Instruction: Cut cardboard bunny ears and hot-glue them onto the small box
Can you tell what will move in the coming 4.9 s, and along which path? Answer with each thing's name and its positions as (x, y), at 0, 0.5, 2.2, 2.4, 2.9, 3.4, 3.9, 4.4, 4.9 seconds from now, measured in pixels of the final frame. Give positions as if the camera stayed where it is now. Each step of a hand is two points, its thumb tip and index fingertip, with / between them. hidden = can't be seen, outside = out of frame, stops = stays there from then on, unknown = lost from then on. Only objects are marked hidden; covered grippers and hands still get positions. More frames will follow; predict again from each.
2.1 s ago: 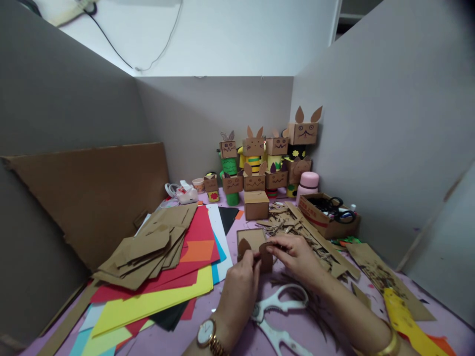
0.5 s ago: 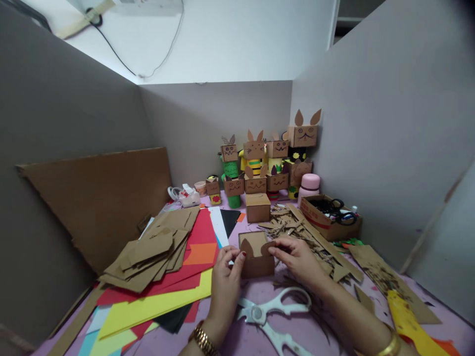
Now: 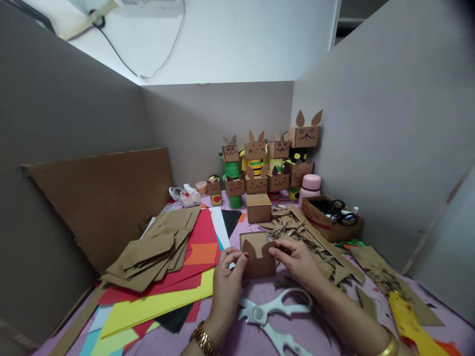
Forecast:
left hand: (246, 253)/(247, 261) (247, 254)/(248, 259) (232, 248)/(226, 247) (227, 270)/(218, 261) unknown
right hand: (270, 249)/(272, 258) (268, 253)/(273, 261) (271, 248)/(271, 236) (285, 244)/(282, 234) unknown

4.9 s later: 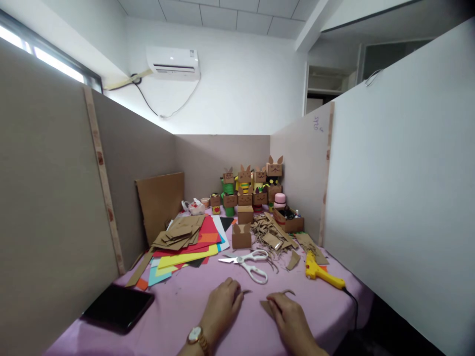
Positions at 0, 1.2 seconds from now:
small crescent cardboard scrap: (246, 292) (249, 272)
wedge-shaped cardboard scrap: (267, 308) (276, 256)
left hand: (239, 294)/(242, 298) (246, 271)/(244, 281)
right hand: (271, 301)/(264, 304) (317, 272)/(315, 256)

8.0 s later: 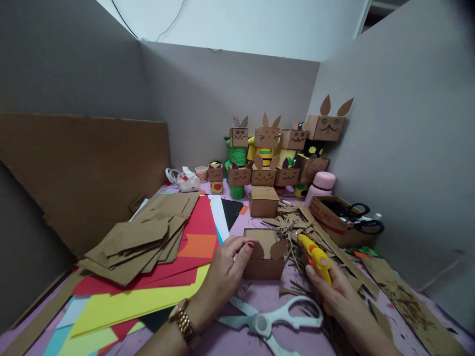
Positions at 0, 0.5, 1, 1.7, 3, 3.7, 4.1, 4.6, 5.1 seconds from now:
yellow hot glue gun: (318, 259) (318, 260) (339, 255) (336, 269) (331, 269) (334, 268) (340, 267) (342, 264) (339, 263)
cardboard bunny ear: (278, 250) (278, 250) (280, 248) (270, 237) (272, 244) (275, 246) stops
left hand: (252, 245)/(259, 252) (254, 244)/(258, 244) (279, 242)/(281, 227) (272, 230)/(269, 237) (275, 239)/(272, 246) (276, 241)/(274, 247) (273, 243)/(274, 247) (270, 244)/(276, 249) (271, 245)/(275, 252)
right hand: (308, 262)/(307, 248) (309, 264)/(307, 250) (322, 260)/(316, 262) (331, 280)/(317, 303) (328, 282)/(321, 302) (330, 281)/(334, 309) (333, 279)/(361, 320) (332, 275)/(347, 308) (331, 274)/(345, 308)

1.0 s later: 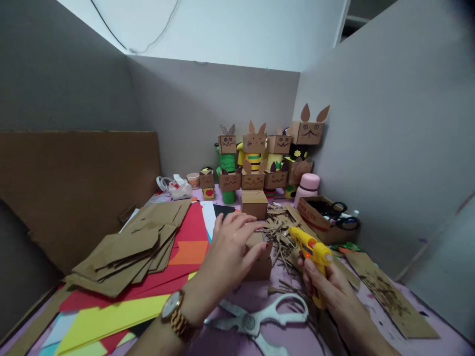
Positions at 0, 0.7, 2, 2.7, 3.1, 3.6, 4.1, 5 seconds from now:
yellow hot glue gun: (315, 252) (309, 266) (306, 266) (309, 265) (314, 263) (315, 261) stops
cardboard bunny ear: (266, 250) (258, 240) (260, 247) (262, 248) (262, 249) (262, 249) stops
left hand: (264, 244)/(266, 230) (259, 234)/(256, 241) (261, 241)/(259, 249) (262, 244)/(261, 249) (260, 246)/(261, 249) (257, 247)/(263, 252) (258, 248)/(261, 255) (257, 252)/(260, 259)
right hand: (304, 259)/(300, 261) (308, 277)/(300, 300) (307, 279)/(304, 299) (309, 278)/(316, 304) (312, 276)/(337, 311) (311, 272)/(326, 302) (311, 271)/(325, 302) (311, 270)/(321, 296)

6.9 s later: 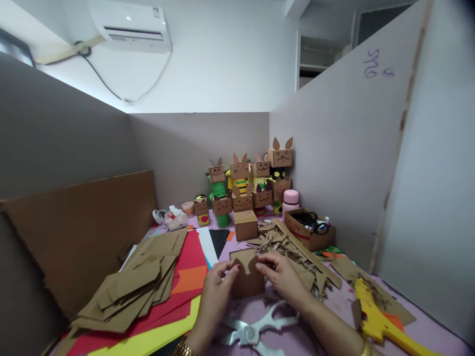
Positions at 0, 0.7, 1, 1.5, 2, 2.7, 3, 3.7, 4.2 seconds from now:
left hand: (238, 265)/(241, 268) (238, 268)/(241, 272) (239, 269)/(242, 275) (239, 270)/(241, 277) (242, 279)/(237, 264) (247, 280)/(235, 256) (247, 281)/(232, 252) (237, 264)/(242, 256) (221, 262)/(219, 248)
right hand: (256, 262)/(253, 262) (257, 266)/(255, 269) (257, 267)/(254, 273) (257, 268)/(252, 274) (255, 275)/(255, 258) (250, 282)/(256, 245) (250, 284)/(256, 246) (258, 261)/(249, 252) (266, 252)/(262, 236)

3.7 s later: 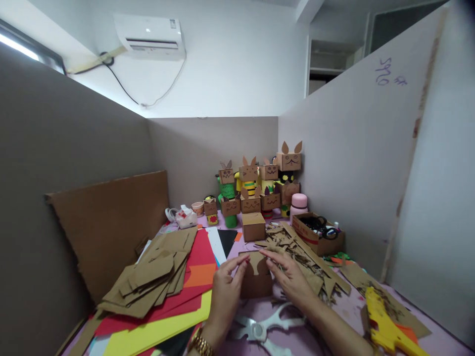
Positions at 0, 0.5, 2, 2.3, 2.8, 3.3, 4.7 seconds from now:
left hand: (247, 262)/(251, 255) (232, 259)/(229, 246) outside outside outside outside outside
right hand: (267, 260)/(258, 251) (275, 252)/(270, 237) outside outside outside outside outside

